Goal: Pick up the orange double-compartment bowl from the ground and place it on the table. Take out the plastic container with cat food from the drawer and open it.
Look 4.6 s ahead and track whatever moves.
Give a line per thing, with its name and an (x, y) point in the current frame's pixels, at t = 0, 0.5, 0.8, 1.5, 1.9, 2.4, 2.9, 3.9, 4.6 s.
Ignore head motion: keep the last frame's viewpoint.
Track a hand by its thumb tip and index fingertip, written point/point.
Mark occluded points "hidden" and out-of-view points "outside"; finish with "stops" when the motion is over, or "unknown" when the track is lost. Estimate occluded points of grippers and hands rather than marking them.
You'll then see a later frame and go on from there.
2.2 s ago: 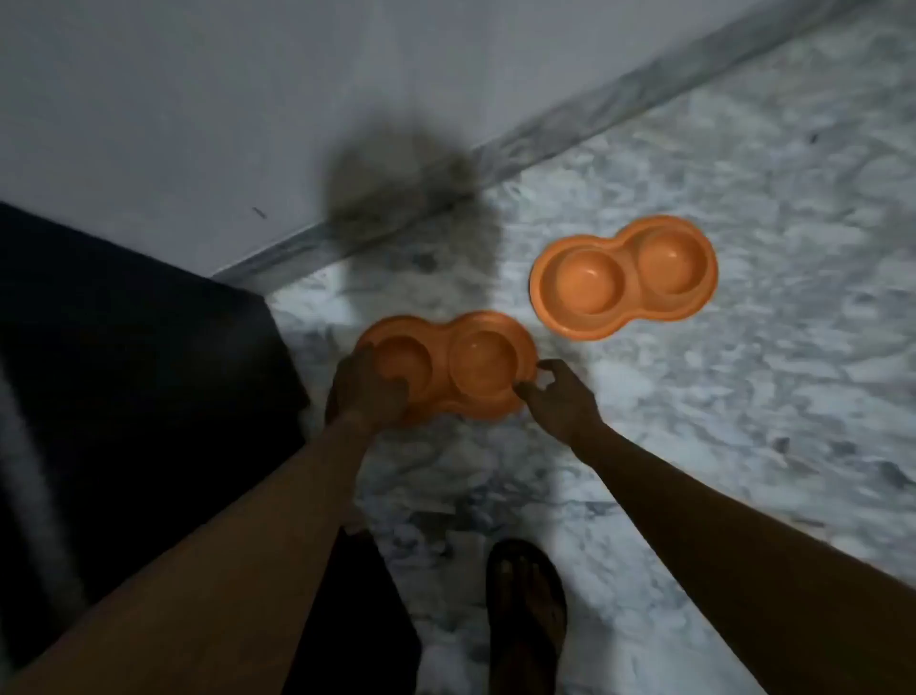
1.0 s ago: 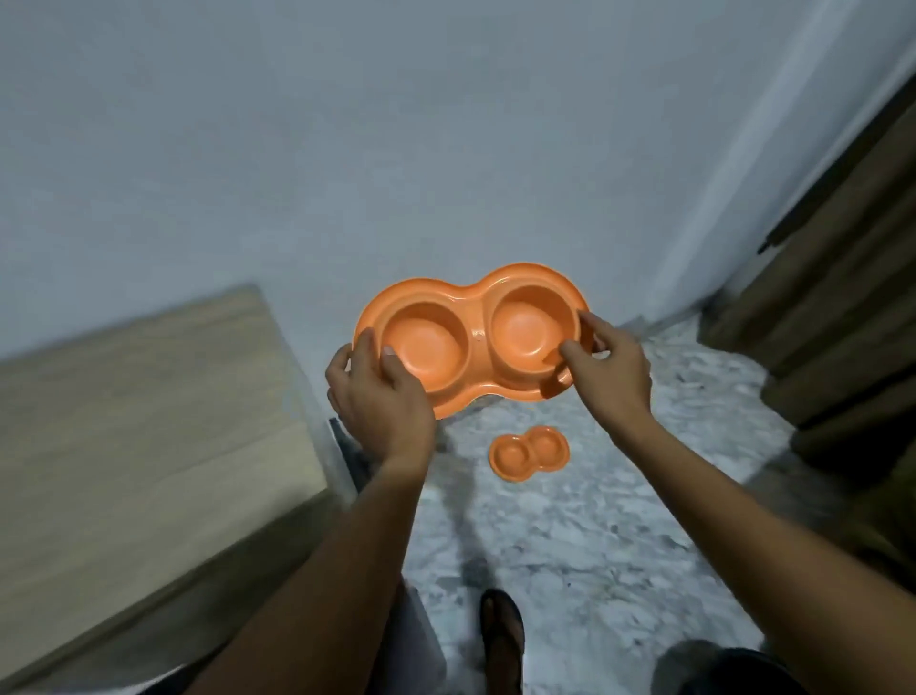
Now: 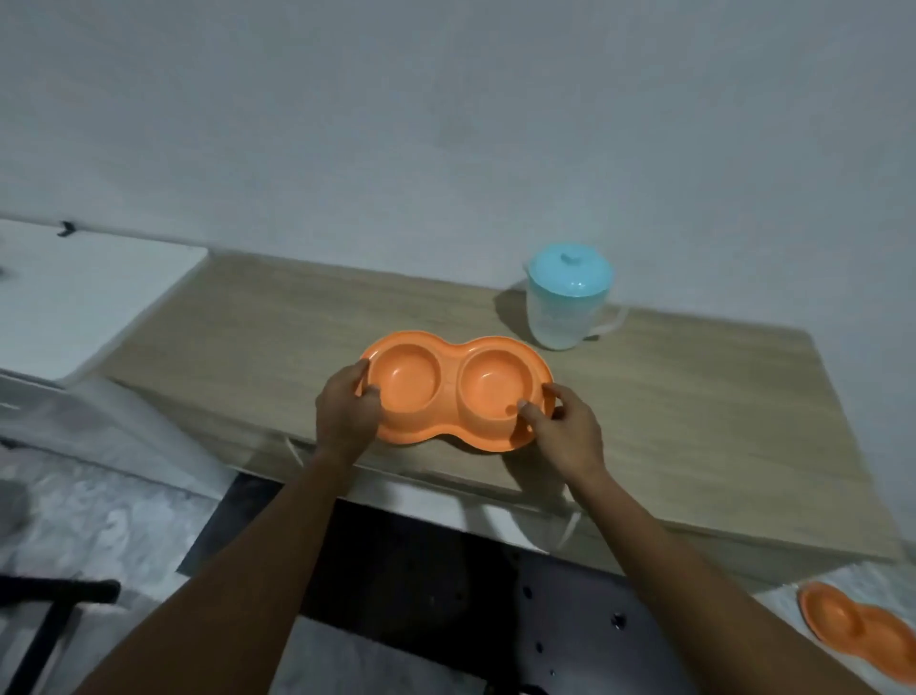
clear plastic food container: hidden hidden hidden (323, 457) (321, 462) (227, 532) (164, 421) (252, 310) (239, 306)
clear container lid with blue seal: hidden hidden hidden hidden (371, 458) (331, 497) (301, 382) (336, 336) (332, 331)
left hand: (372, 388)/(365, 363) (370, 370)/(365, 359) (319, 421)/(320, 409) (346, 469)/(333, 459) (348, 476)/(334, 465) (258, 483)/(251, 487) (221, 367)/(217, 375) (282, 315)/(290, 313) (301, 306)/(310, 297)
right hand: (518, 398)/(541, 383) (492, 381)/(515, 381) (429, 442)/(432, 443) (389, 470)/(404, 462) (392, 466)/(385, 467) (333, 537)/(342, 537) (303, 404)/(316, 398) (346, 339)/(353, 343) (298, 335)/(319, 340)

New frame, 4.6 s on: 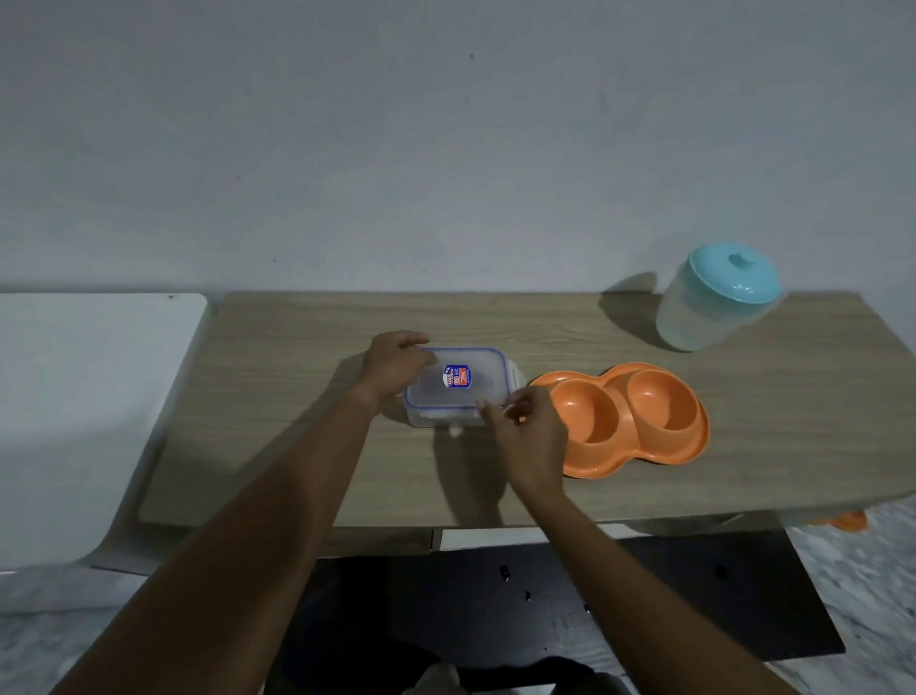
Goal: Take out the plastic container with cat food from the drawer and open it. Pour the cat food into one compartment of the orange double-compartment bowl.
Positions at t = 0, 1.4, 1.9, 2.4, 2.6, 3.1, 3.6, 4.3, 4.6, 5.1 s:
clear plastic food container: (458, 394) (461, 419) (461, 419) (461, 375) (462, 379) (679, 360) (742, 377) (717, 372) (712, 370) (706, 372)
clear container lid with blue seal: (458, 378) (471, 389) (466, 455) (461, 459) (458, 464) (440, 462) stops
left hand: (433, 359)/(430, 343) (476, 384)/(466, 378) (448, 507)/(463, 483) (469, 482)/(463, 460) (458, 491)/(457, 468) (600, 474)/(571, 399) (616, 464)/(571, 385) stops
right hand: (482, 403)/(508, 404) (487, 414)/(479, 417) (501, 447)/(499, 430) (495, 366)/(501, 364) (499, 372)/(496, 358) (674, 357)/(670, 311) (701, 370)/(698, 314) (678, 371)/(676, 308) stops

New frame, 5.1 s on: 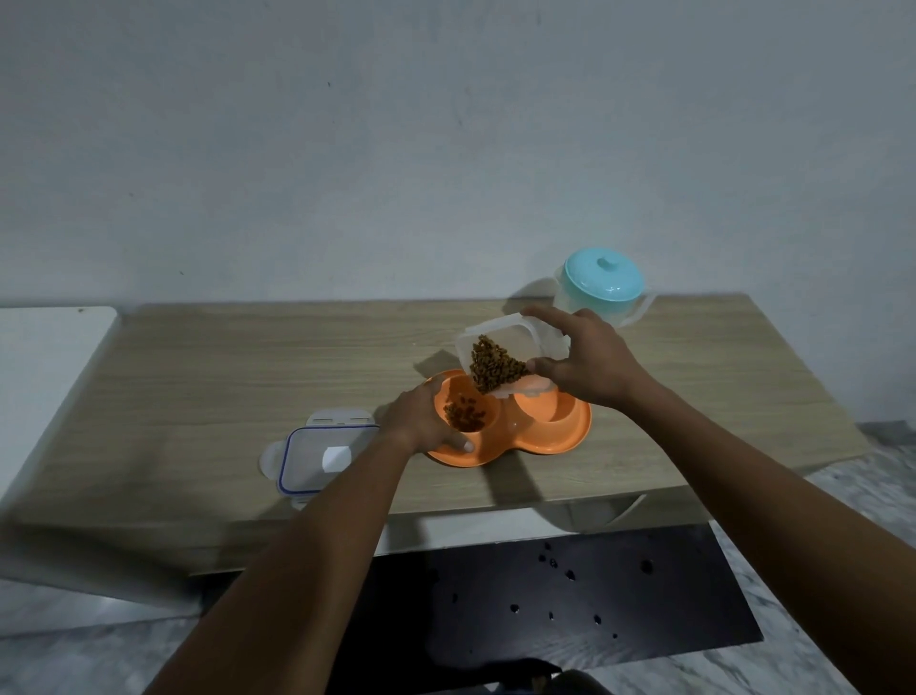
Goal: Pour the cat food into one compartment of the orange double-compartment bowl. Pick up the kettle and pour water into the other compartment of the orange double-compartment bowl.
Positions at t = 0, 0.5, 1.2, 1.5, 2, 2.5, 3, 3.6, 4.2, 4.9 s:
clear plastic food container: (511, 354) (512, 349) (517, 337) (482, 325) (463, 330) stops
pitcher with blue lid: (603, 288) (603, 288) (603, 288) (603, 288) (603, 288) (603, 288) (592, 299) (643, 330) (665, 367) (669, 370)
left hand: (481, 446)/(454, 380) (479, 447)/(456, 378) (480, 449)/(457, 381) (479, 450)/(448, 375) (475, 451)/(441, 379) (528, 441)/(492, 372) (544, 444)/(509, 378) stops
right hand: (526, 359)/(525, 301) (525, 360)/(527, 301) (554, 350)/(547, 301) (522, 336)/(516, 312) (496, 328)/(504, 318) (640, 267)/(640, 267) (628, 264)/(628, 293) (682, 289)/(678, 323) (684, 324)/(710, 360) (680, 329)/(720, 361)

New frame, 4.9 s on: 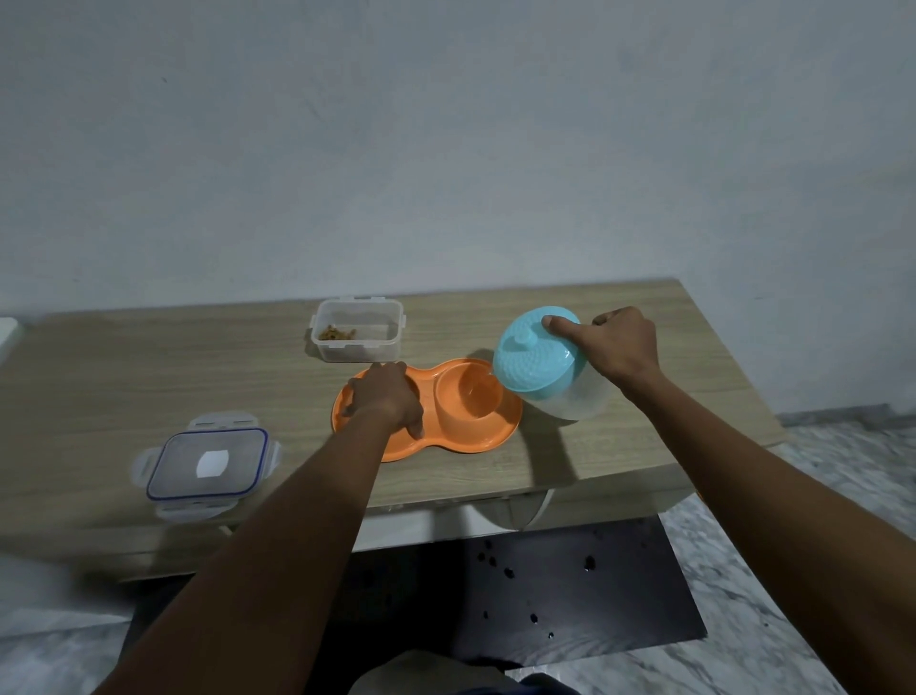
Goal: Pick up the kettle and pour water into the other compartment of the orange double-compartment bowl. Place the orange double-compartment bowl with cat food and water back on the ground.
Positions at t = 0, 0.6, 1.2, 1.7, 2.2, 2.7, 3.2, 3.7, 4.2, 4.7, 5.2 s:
orange double-compartment bowl: (429, 410) (429, 410) (429, 410) (429, 410) (429, 410) (429, 410) (429, 410) (429, 410) (438, 413) (466, 401) (693, 379)
pitcher with blue lid: (548, 361) (554, 361) (553, 358) (553, 358) (554, 357) (552, 352) (518, 310) (480, 293) stops
left hand: (421, 440)/(401, 374) (422, 440)/(400, 373) (421, 440)/(399, 373) (421, 440)/(400, 373) (422, 440)/(400, 373) (422, 441)/(400, 374) (425, 439)/(403, 371) (424, 441)/(400, 369) (363, 402)/(351, 410) (390, 398)/(382, 381) (674, 387)/(634, 358)
right hand: (548, 319)/(590, 350) (554, 317)/(597, 350) (553, 315)/(597, 348) (554, 313)/(595, 348) (556, 312)/(597, 347) (558, 306)/(597, 345) (537, 266)/(558, 302) (505, 257)/(512, 292) (501, 392)/(514, 400) (541, 395)/(555, 396) (865, 393)/(831, 390)

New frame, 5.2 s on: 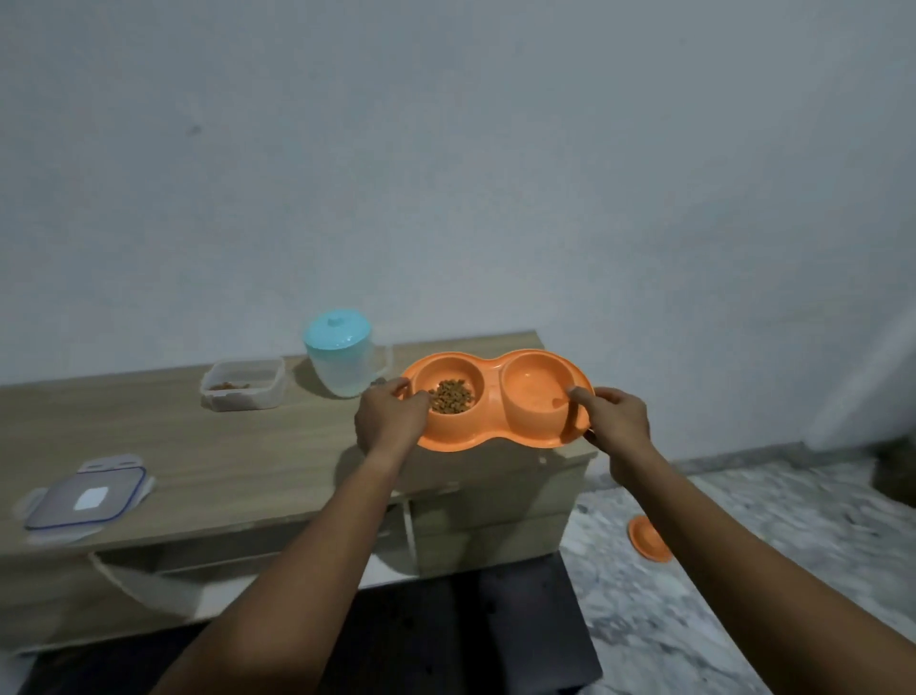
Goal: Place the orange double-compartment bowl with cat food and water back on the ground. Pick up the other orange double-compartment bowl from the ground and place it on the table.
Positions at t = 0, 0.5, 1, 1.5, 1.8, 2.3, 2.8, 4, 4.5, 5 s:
orange double-compartment bowl: (494, 398) (747, 399) (792, 372) (689, 434) (625, 506) (595, 538) (605, 538) stops
orange double-compartment bowl: (648, 539) (648, 539) (648, 539) (648, 539) (648, 539) (648, 539) (648, 539) (710, 437) (682, 402) (445, 419)
left hand: (424, 391)/(409, 375) (685, 380)/(655, 366) (730, 364)/(710, 354) (648, 445)/(640, 438) (593, 516)/(587, 509) (565, 548)/(560, 539) (626, 532)/(617, 524) (694, 421)/(681, 418) (677, 403)/(635, 382) (390, 450)/(350, 428)
right hand: (568, 387)/(578, 394) (830, 398)/(832, 406) (861, 384)/(861, 386) (726, 442)/(728, 440) (652, 508)/(656, 509) (618, 540)/(622, 541) (655, 529)/(657, 523) (769, 437)/(781, 437) (783, 409)/(780, 398) (528, 418)/(538, 398)

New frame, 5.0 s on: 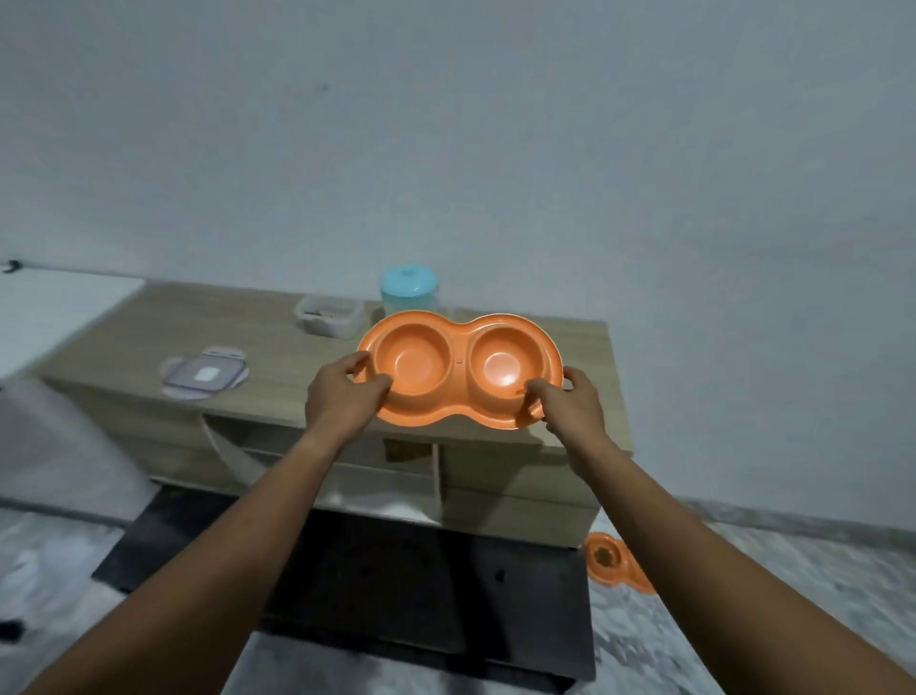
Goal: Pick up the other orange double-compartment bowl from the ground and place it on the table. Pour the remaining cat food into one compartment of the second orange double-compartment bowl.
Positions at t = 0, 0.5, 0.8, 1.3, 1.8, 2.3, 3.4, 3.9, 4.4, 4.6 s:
orange double-compartment bowl: (459, 370) (326, 371) (322, 373) (330, 374) stops
left hand: (392, 373)/(369, 351) (261, 368)/(252, 356) (265, 371)/(254, 365) (278, 358)/(274, 369) (281, 365)/(277, 371) (278, 363)/(267, 366) (277, 356)/(278, 356) stops
right hand: (528, 381)/(550, 369) (374, 375)/(400, 372) (366, 376)/(388, 379) (343, 327)/(363, 325) (335, 316)/(335, 315) (330, 298)/(346, 276) (319, 309)/(325, 272) (316, 315)/(321, 278) stops

